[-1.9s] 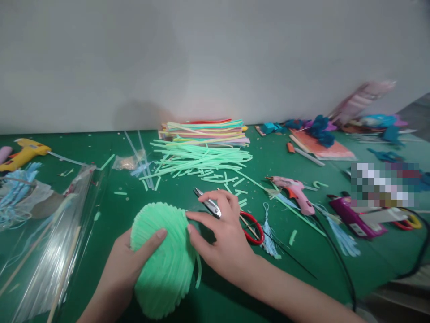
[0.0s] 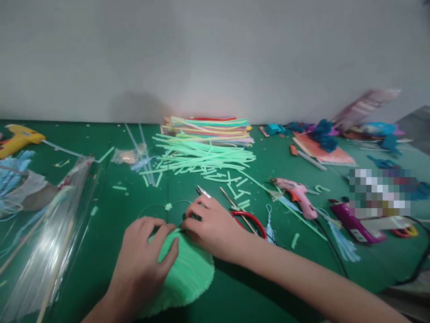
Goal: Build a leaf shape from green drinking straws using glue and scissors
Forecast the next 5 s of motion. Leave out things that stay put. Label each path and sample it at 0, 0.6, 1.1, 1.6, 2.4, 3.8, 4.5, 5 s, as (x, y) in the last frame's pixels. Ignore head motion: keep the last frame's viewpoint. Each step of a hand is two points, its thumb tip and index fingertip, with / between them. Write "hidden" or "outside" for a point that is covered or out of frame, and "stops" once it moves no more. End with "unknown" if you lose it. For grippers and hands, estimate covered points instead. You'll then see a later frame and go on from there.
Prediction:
left hand: (173, 239)/(174, 230) (171, 241)/(176, 233) (170, 239)/(176, 232) (181, 247)/(189, 236) (189, 271)/(201, 237) (191, 273)/(202, 239) (190, 275)/(194, 237) (189, 272)/(197, 237)
right hand: (188, 228)/(186, 228) (193, 231)/(193, 232) (188, 228)/(189, 228) (205, 236)/(203, 231) (201, 235)/(204, 235) (199, 240)/(202, 230) (199, 240)/(200, 236) (198, 238)/(201, 239)

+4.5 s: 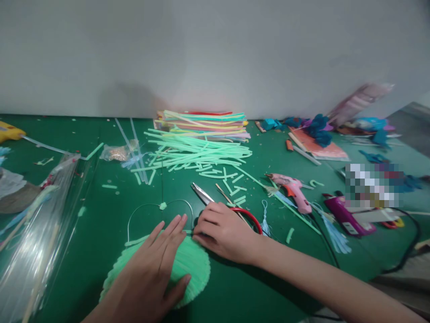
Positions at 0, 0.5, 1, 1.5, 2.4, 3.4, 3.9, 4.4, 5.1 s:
green pipe-cleaner leaf on a wire frame: (162, 268) (162, 269) (161, 269) (160, 271) (161, 270) (161, 272) (184, 205) (183, 201) (180, 203)
left hand: (185, 273)/(189, 234) (184, 270)/(192, 235) (185, 270)/(192, 238) (185, 270)/(193, 239) (185, 270)/(192, 236) (181, 259)/(185, 228) (130, 233)/(60, 209) (194, 201)/(173, 180) (204, 207)/(171, 184)
right hand: (194, 238)/(195, 234) (193, 236)/(197, 236) (194, 238)/(199, 239) (200, 242)/(201, 243) (196, 237)/(199, 235) (196, 239)/(194, 236) (217, 207)/(213, 198) (253, 194)/(241, 198) (238, 204)/(233, 212)

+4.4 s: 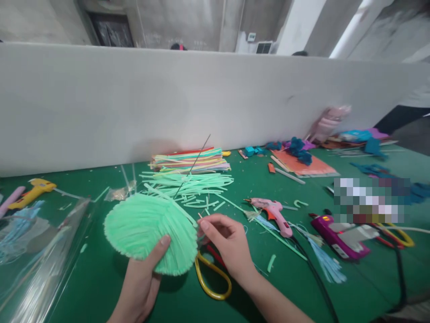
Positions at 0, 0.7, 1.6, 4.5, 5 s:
green pipe-cleaner leaf on a wire frame: (153, 231) (152, 234) (150, 235) (146, 240) (143, 245)
left hand: (165, 231)/(154, 215) (171, 236)/(153, 218) (167, 237)/(153, 219) (175, 251)/(166, 236) (172, 249)/(171, 243)
right hand: (200, 222)/(198, 226) (196, 232)/(194, 239) (197, 232)/(195, 240) (200, 236)/(197, 237) (195, 236)/(196, 233)

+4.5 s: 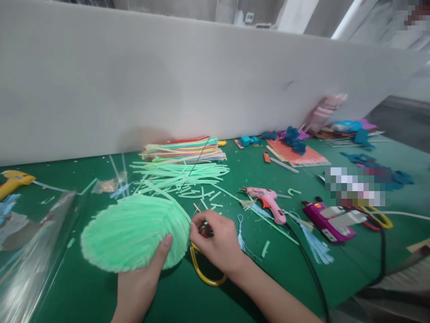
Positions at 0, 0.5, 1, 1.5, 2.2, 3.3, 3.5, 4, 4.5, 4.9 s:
green pipe-cleaner leaf on a wire frame: (138, 233) (135, 238) (151, 263) (142, 231) (139, 227) (154, 245) (154, 251) (152, 252) (153, 255) (151, 260)
left hand: (170, 243)/(159, 228) (166, 241)/(165, 234) (176, 251)/(174, 244) (168, 232)/(157, 220) (155, 226)/(140, 210) unknown
right hand: (195, 226)/(192, 228) (190, 227)/(191, 224) (194, 223)/(195, 221) (192, 226)/(190, 226) (186, 227)/(190, 226) (188, 219)/(185, 221) (186, 220)/(184, 223) (183, 222)/(184, 224) (184, 223)/(185, 226) (182, 225)/(184, 228)

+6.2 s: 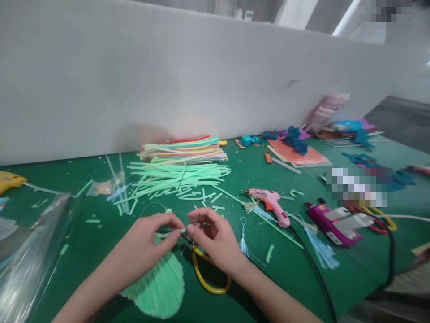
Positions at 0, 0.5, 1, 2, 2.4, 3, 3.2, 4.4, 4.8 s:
left hand: (182, 229)/(184, 235) (184, 226)/(185, 231) (187, 223)/(187, 228) (185, 223)/(185, 228) (186, 223)/(187, 227) (186, 242)/(186, 245) (184, 235)/(185, 240) (184, 227)/(185, 233) (185, 228)/(185, 234)
right hand: (188, 227)/(187, 220) (188, 229)/(186, 226) (189, 226)/(188, 227) (193, 225)/(187, 225) (196, 221)/(190, 223) (193, 236)/(195, 243) (190, 243)/(193, 249) (194, 227)/(194, 229) (194, 226)/(188, 221)

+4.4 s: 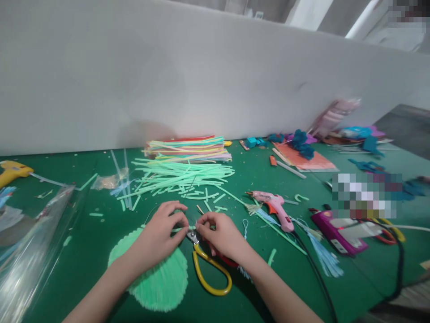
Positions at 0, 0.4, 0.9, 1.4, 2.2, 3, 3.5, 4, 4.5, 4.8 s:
green pipe-cleaner leaf on a wire frame: (151, 268) (152, 263) (143, 276) (148, 261) (159, 251) (151, 243) (141, 236) (127, 233) (126, 231) (132, 233)
left hand: (186, 226)/(187, 231) (187, 227)/(187, 233) (143, 238)/(141, 225) (120, 271)/(133, 248) (166, 237)/(170, 232) (156, 233)/(158, 219) (146, 231)/(142, 217) (142, 231)/(135, 225) (134, 229)/(128, 216) (136, 228)/(131, 216)
right hand: (196, 226)/(196, 228) (197, 225)/(190, 220) (182, 243)/(182, 240) (188, 236)/(188, 237) (190, 259)/(176, 253) (184, 254)/(176, 240) (176, 259)/(178, 243) (177, 246)/(179, 248) (172, 262)/(175, 247) (179, 247)/(177, 241)

